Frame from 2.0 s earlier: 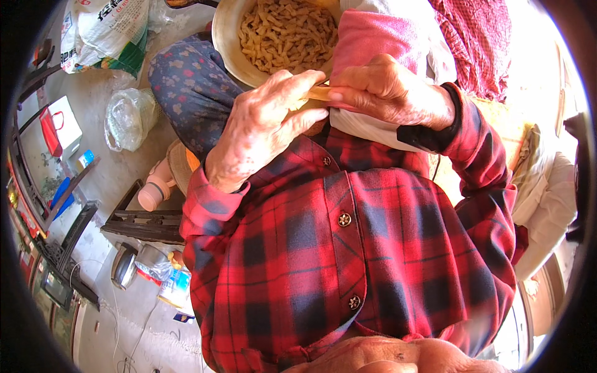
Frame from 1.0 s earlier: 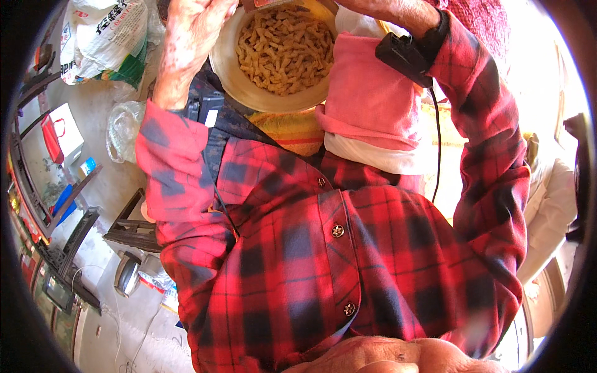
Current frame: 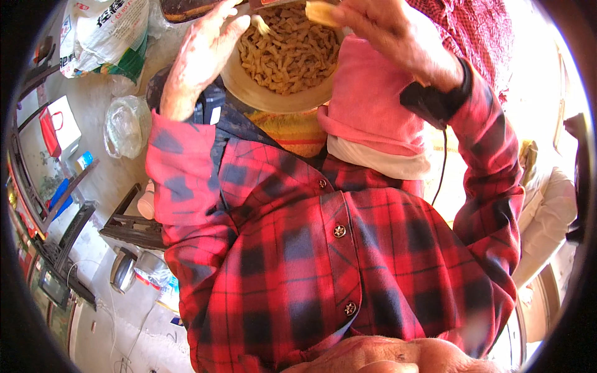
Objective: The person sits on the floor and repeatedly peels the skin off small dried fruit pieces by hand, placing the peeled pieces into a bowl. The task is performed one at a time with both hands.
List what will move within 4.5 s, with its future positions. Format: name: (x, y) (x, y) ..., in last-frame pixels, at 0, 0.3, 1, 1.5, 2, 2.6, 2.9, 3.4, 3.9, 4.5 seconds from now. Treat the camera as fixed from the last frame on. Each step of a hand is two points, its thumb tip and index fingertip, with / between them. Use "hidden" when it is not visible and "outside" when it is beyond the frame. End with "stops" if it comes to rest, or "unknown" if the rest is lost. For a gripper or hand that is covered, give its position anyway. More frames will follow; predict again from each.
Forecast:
long pale yellow tofu skin strip: (322, 13) (327, 107) (237, 141) (289, 153) (175, 195) (258, 80) (299, 68) (306, 58) (297, 63) (294, 67)
left hand: (247, 20)/outside (296, 106)/(297, 83) (197, 152)/(201, 149) (277, 160)/(277, 148) (120, 212)/(133, 209) (254, 106)/(258, 80) (297, 94)/(301, 75) (292, 85)/(277, 67) (272, 69)/(269, 42) (284, 70)/(294, 59)
right hand: (332, 9)/(347, 14) (353, 123)/(358, 115) (297, 151)/(285, 135) (311, 168)/(305, 155) (254, 205)/(247, 178) (280, 129)/(286, 112) (304, 93)/(296, 103) (315, 58)/(308, 83) (304, 76)/(297, 92) (298, 83)/(283, 88)

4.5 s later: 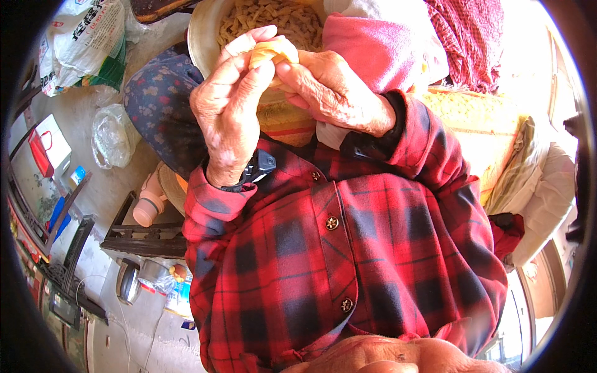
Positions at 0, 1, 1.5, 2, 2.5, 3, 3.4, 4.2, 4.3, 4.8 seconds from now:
long pale yellow tofu skin strip: (273, 52) (272, 70) (277, 111) (267, 150) (298, 118) (222, 37) (249, 12) outside outside (313, 117)
left hand: (262, 57)/(273, 44) (268, 72)/(282, 77) (249, 118)/(267, 118) (231, 176)/(241, 182) (293, 134)/(286, 113) (176, 55)/(180, 50) outside outside (225, 13)/outside (309, 127)/(309, 114)
right hand: (280, 70)/(264, 76) (289, 85)/(306, 79) (306, 118)/(298, 92) (315, 141)/(318, 128) (320, 125)/(334, 116) (269, 39)/(283, 38) outside outside (325, 8)/(329, 7) (342, 143)/(339, 127)

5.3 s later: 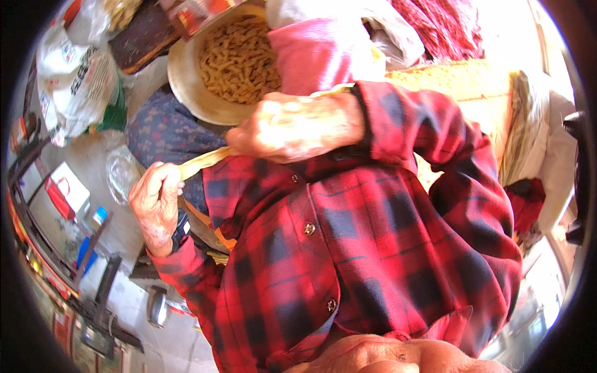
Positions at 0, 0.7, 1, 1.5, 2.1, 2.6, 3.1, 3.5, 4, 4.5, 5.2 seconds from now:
long pale yellow tofu skin strip: (203, 162) (220, 185) (138, 245) (187, 100) (228, 63) (223, 78) (228, 82) (220, 96) (223, 119) (231, 101) (251, 157)
left hand: (175, 170)/(174, 172) (202, 201)/(198, 199) (100, 277)/(113, 267) (197, 125)/(199, 98) (244, 97)/(232, 88) (208, 94)/(193, 76) (218, 97)/(223, 72) (209, 103)/(218, 80) (214, 122)/(232, 109) (219, 105)/(239, 100) (236, 168)/(249, 171)
right hand: (253, 156)/(250, 141) (262, 175)/(263, 161) (202, 231)/(195, 206) (231, 126)/(241, 126) (234, 71)/(235, 96) (229, 83)/(234, 102) (233, 94)/(232, 107) (229, 101)/(226, 111) (237, 122)/(242, 123) (261, 103)/(246, 91) (283, 165)/(258, 132)

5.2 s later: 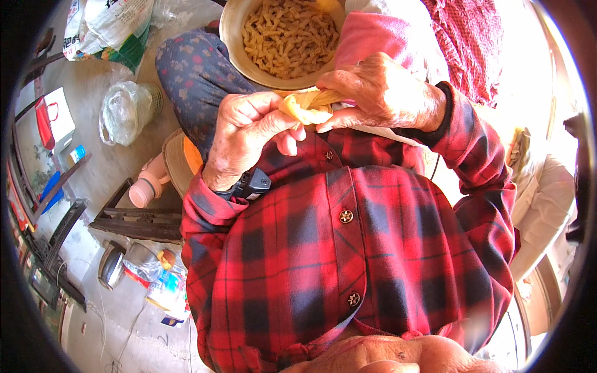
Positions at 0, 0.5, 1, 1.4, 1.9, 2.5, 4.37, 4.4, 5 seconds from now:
long pale yellow tofu skin strip: (308, 105) (301, 107) (321, 92) (320, 104) (300, 108) (308, 80) (323, 9) (320, 18) (259, 105)
left hand: (291, 109)/(300, 119) (279, 127)/(281, 128) (320, 101)/(312, 89) (304, 109)/(303, 109) (263, 126)/(254, 129) (278, 91)/(273, 88) (329, 18)/outside (330, 32)/(329, 5) (238, 107)/(238, 88)
right hand: (335, 125)/(324, 84) (339, 108)/(350, 99) (342, 95)/(351, 95) (351, 106)/(358, 107) (339, 109)/(342, 107) (346, 76)/(349, 73) (348, 5)/(349, 15) (348, 18)/(355, 30) (296, 114)/(300, 103)

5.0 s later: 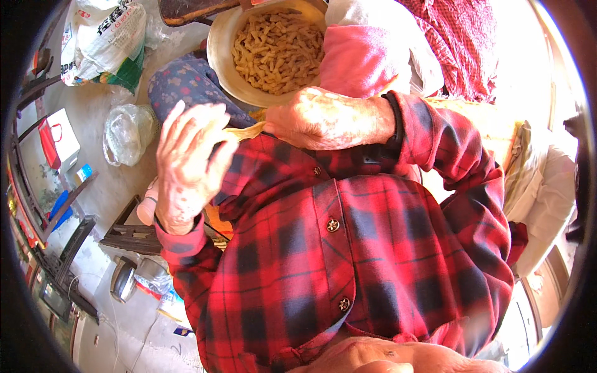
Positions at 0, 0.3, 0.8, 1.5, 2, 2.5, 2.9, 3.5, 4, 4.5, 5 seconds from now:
long pale yellow tofu skin strip: (245, 132) (282, 140) (158, 166) (259, 73) (273, 56) (269, 68) (271, 71) (264, 87) (264, 108) (262, 88) (273, 120)
left hand: (225, 137)/(222, 120) (275, 150)/(272, 141) (112, 179)/(120, 179) (263, 95)/(260, 79) (258, 86)/(248, 69) (240, 73)/(240, 53) (248, 78)/(255, 62) (232, 93)/(263, 77) (273, 106)/(271, 108) (256, 85)/(275, 91) (264, 119)/(277, 124)
right hand: (281, 137)/(285, 126) (295, 147)/(287, 135) (230, 163)/(233, 148) (269, 100)/(274, 108) (286, 58)/(281, 85) (280, 78)/(273, 91) (277, 77)/(275, 91) (274, 103)/(256, 94) (278, 123)/(261, 104) (285, 97)/(282, 74) (301, 129)/(281, 96)

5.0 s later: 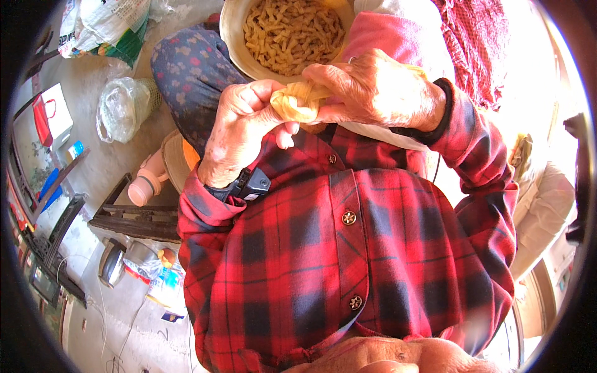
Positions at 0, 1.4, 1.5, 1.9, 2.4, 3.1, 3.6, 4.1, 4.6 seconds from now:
long pale yellow tofu skin strip: (298, 101) (331, 94) (328, 105) (271, 55) (393, 26) (396, 31) outside (327, 96) (248, 106)
left hand: (290, 99)/(301, 106) (323, 109)/(314, 95) (312, 119)/(303, 113) (213, 55)/(215, 60) outside outside outside (324, 104)/(325, 81) (207, 106)/(203, 105)
right hand: (326, 114)/(310, 75) (350, 94)/(362, 97) (354, 103)/(364, 105) (318, 58)/(326, 61) outside outside outside (350, 108)/(351, 108) (302, 120)/(308, 107)

